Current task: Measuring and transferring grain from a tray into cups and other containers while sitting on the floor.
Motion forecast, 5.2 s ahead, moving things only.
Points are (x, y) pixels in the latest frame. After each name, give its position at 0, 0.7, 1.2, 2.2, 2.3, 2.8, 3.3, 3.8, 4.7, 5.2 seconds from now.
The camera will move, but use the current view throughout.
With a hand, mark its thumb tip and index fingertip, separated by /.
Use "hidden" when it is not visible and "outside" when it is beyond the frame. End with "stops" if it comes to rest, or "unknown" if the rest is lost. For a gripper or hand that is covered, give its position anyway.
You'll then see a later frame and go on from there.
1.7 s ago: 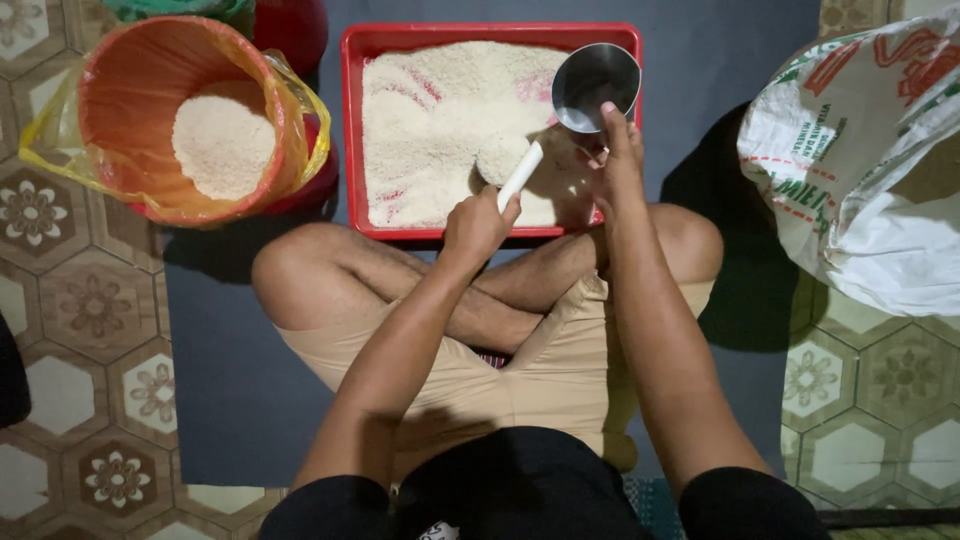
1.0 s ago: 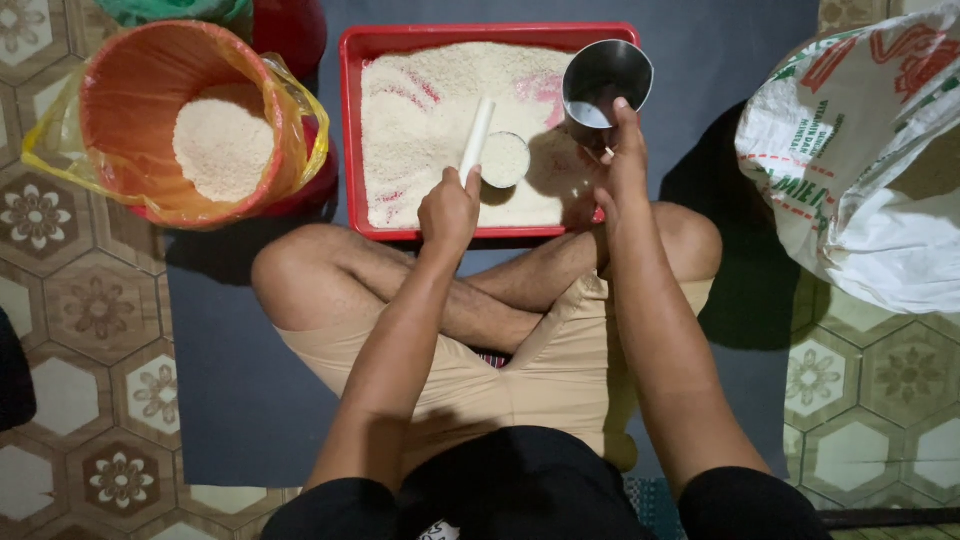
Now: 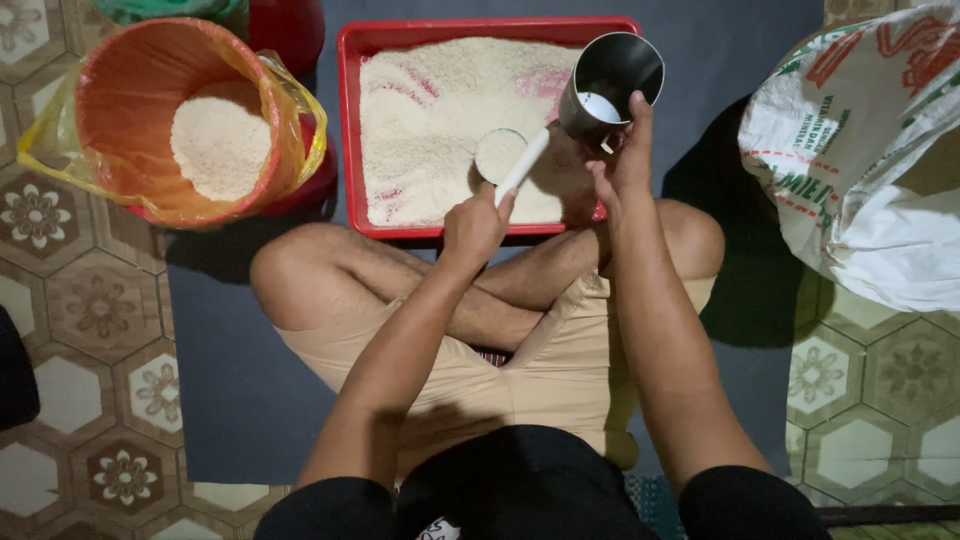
small steel measuring cup: (501, 159) (501, 159) (501, 159) (414, 87) (351, 76) (185, 97) (184, 105) (178, 104) (350, 86) (424, 147)
short white plastic pipe: (518, 170) (486, 139) (499, 217) stops
left hand: (511, 193)/(493, 202) (476, 169)/(471, 172) (475, 219)/(478, 201) (445, 95)/(357, 57) (369, 74)/(268, 46) (135, 113)/(117, 101) (120, 133)/(121, 101) (116, 135)/(106, 113) (314, 82)/(309, 63) (399, 122)/(408, 152)
right hand: (643, 99)/(603, 97) (648, 103)/(609, 98) (650, 103)/(607, 101) (642, 97)/(602, 96) (639, 98)/(601, 96) (640, 98)/(605, 96) (641, 99)/(605, 99) (641, 98)/(613, 96) (608, 106)/(624, 104) (574, 97)/(664, 73)

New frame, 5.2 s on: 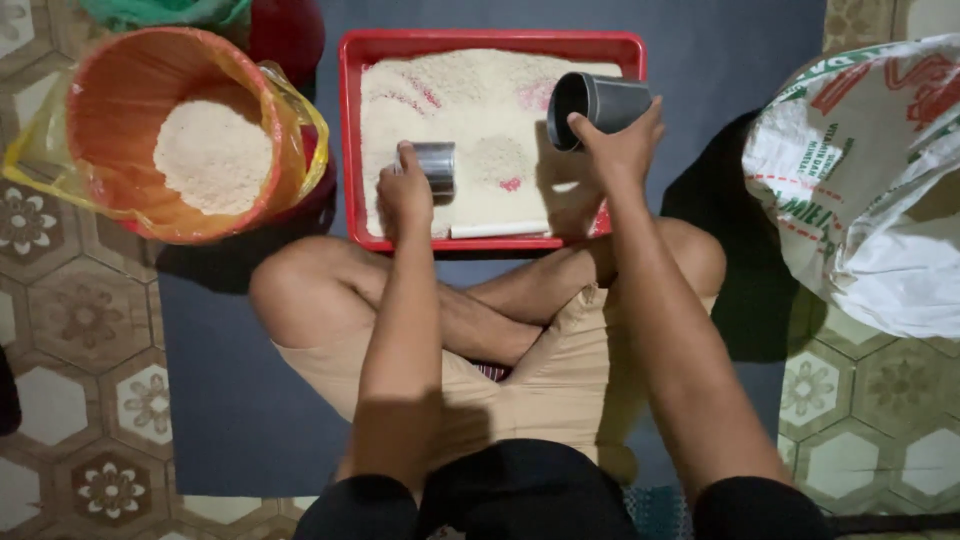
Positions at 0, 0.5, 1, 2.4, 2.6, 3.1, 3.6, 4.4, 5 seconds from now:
large metal mug: (598, 111) (505, 120) (563, 120) (583, 99) (579, 87) (573, 84) (564, 86) (578, 95) (579, 96)
small steel measuring cup: (426, 168) (448, 151) (438, 144) (491, 138) (503, 136) stops
left hand: (403, 143)/(410, 172) (482, 161)/(416, 138) (463, 158)/(401, 136) (511, 163)/(501, 160) (503, 161)/(505, 162) (454, 131)/(416, 95) (468, 166)/(443, 139) (490, 238)/(480, 217) (457, 222)/(467, 201)
right hand: (575, 121)/(662, 100) (486, 159)/(543, 92) (540, 135)/(595, 103) (579, 112)/(615, 113) (572, 116)/(627, 91) (544, 129)/(632, 72) (526, 142)/(626, 68) (539, 154)/(646, 79) (539, 151)/(645, 79)

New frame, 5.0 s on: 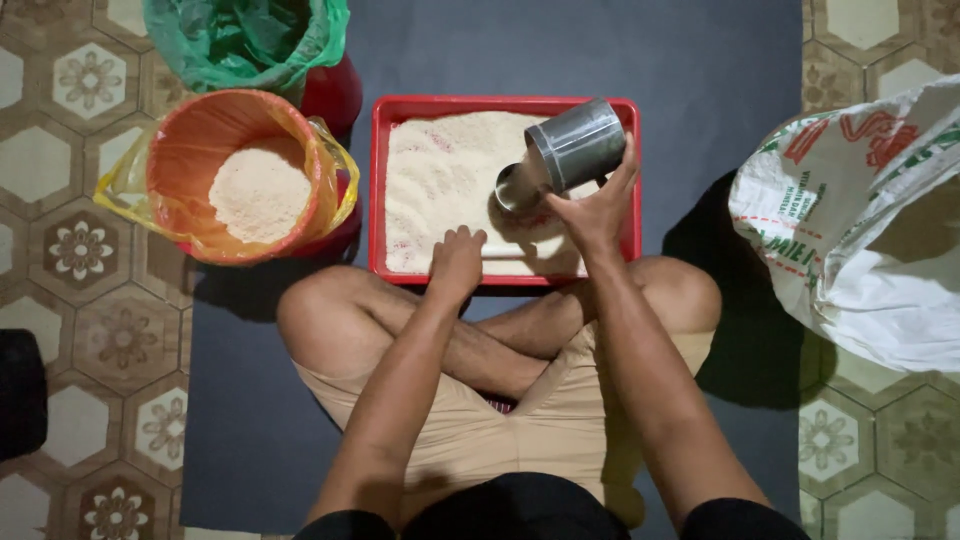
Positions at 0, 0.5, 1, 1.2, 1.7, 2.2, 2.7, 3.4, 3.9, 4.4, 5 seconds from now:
large metal mug: (576, 145) (571, 146) (557, 141) (557, 143) (551, 141) (543, 147) (536, 143) (585, 143) (586, 143) (589, 152) (595, 162)
short white plastic pipe: (510, 251) (474, 222) (464, 203) (464, 206) (468, 206) (467, 208) (470, 210) (481, 224) (484, 227) (480, 251) (462, 229)
left hand: (473, 259)/(483, 241) (451, 253)/(451, 227) (452, 239)/(449, 216) (451, 238)/(452, 217) (453, 238)/(453, 219) (454, 239)/(454, 222) (461, 236)/(457, 217) (469, 248)/(465, 227) (469, 248)/(469, 231) (460, 261)/(462, 244) (445, 253)/(443, 234)
right hand: (544, 192)/(630, 130) (544, 197)/(622, 132) (536, 198)/(614, 125) (534, 198)/(611, 127) (531, 200)/(606, 126) (528, 204)/(594, 129) (524, 202)/(577, 132) (557, 168)/(645, 141) (556, 167)/(641, 142) (555, 176)/(641, 146) (563, 177)/(646, 141)

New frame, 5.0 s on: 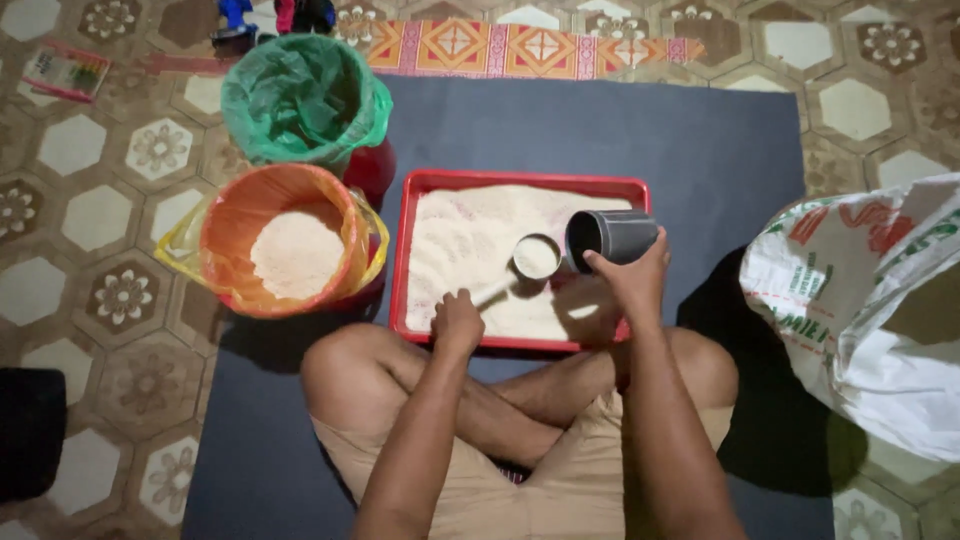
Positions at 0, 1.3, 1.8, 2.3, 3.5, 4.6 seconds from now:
large metal mug: (612, 240) (590, 256) (604, 309) (527, 309) (572, 217) (596, 263)
short white plastic pipe: (486, 297) (461, 267) (447, 293) (447, 293) (455, 292) (487, 248)
left hand: (468, 319)/(467, 302) (464, 301)/(456, 294) (500, 308)/(469, 310) (492, 280)/(501, 311) (467, 320)/(451, 305) (486, 272)/(475, 253)
right hand: (582, 252)/(660, 223) (564, 279)/(621, 234) (579, 315)/(627, 289) (493, 313)/(544, 299) (555, 249)/(577, 190) (614, 265)/(620, 264)

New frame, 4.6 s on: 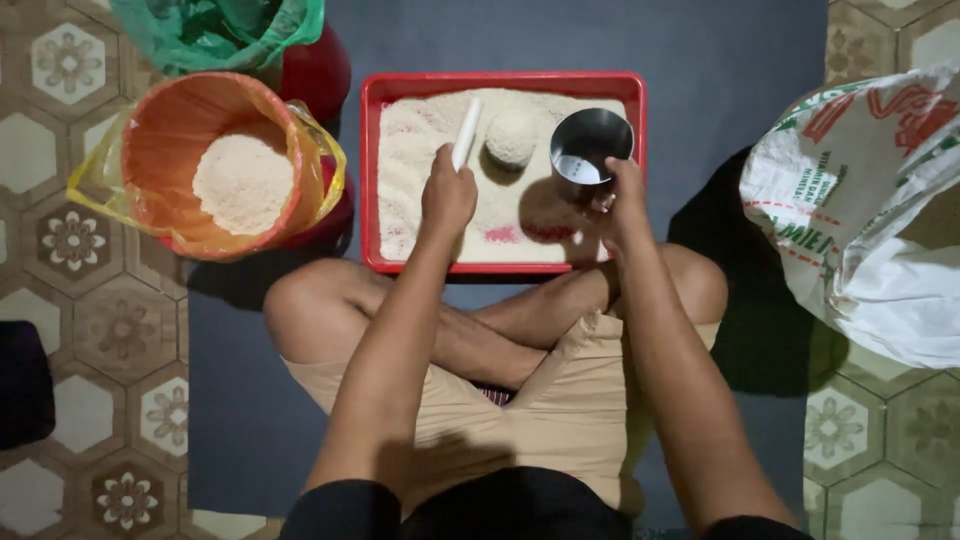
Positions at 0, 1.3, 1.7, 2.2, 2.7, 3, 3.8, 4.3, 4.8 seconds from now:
large metal mug: (590, 152) (606, 135) (606, 130) (610, 125) (606, 133) (607, 133) (606, 152) stops
small steel measuring cup: (510, 143) (510, 143) (510, 143) (510, 143) (511, 136) (462, 125) (194, 160) stops
short white plastic pipe: (463, 139) (492, 119) (516, 138) (519, 241) stops
left hand: (463, 171)/(450, 148) (475, 150)/(476, 119) (490, 163)/(502, 141) (512, 190)/(489, 149) (528, 161)/(486, 118) (490, 143)/(422, 106) (162, 151)/(168, 150) (143, 153)/(166, 148) (144, 155)/(173, 153)
right hand: (610, 153)/(616, 150) (628, 138)/(630, 138) (629, 134)/(632, 137) (630, 129)/(633, 128) (627, 136)/(631, 133) (627, 133)/(637, 131) (621, 152)/(646, 155) stops

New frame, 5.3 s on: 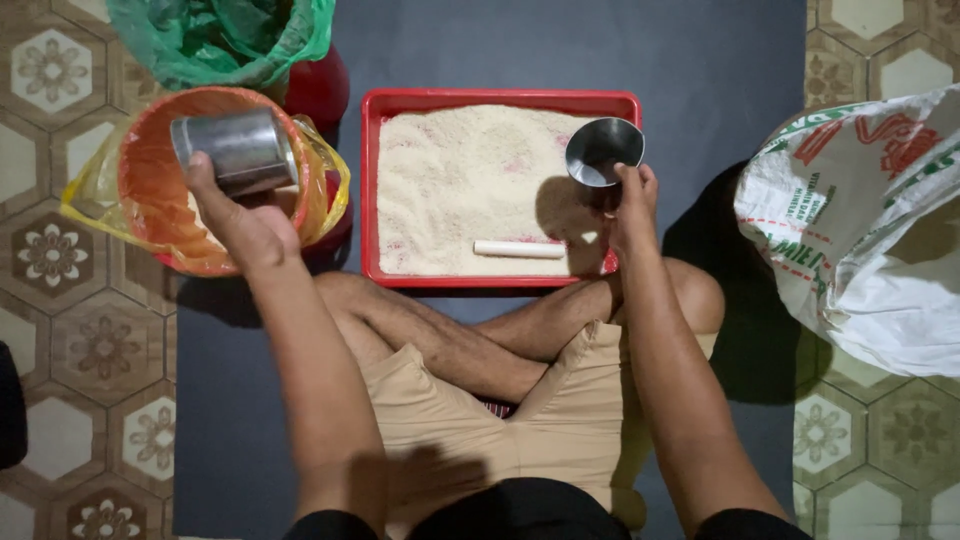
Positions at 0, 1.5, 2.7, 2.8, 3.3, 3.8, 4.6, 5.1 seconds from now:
large metal mug: (605, 156) (535, 166) (561, 115) (544, 119) (561, 123) (528, 163) (598, 130) (595, 122)
small steel measuring cup: (234, 150) (464, 192) (446, 112) (466, 114) (452, 136) (449, 190) (512, 150) (525, 145)
left hand: (190, 141)/(202, 135) (490, 213)/(431, 179) (471, 135)/(415, 93) (488, 136)/(433, 92) (485, 148)/(413, 131) (482, 205)/(417, 178) (519, 178)/(525, 174) (526, 190)/(526, 168)
right hand: (622, 154)/(645, 160) (512, 203)/(552, 143) (525, 142)/(579, 96) (514, 147)/(563, 98) (565, 123)/(606, 111) (501, 200)/(541, 148) (600, 140)/(651, 133) (570, 149)/(638, 107)

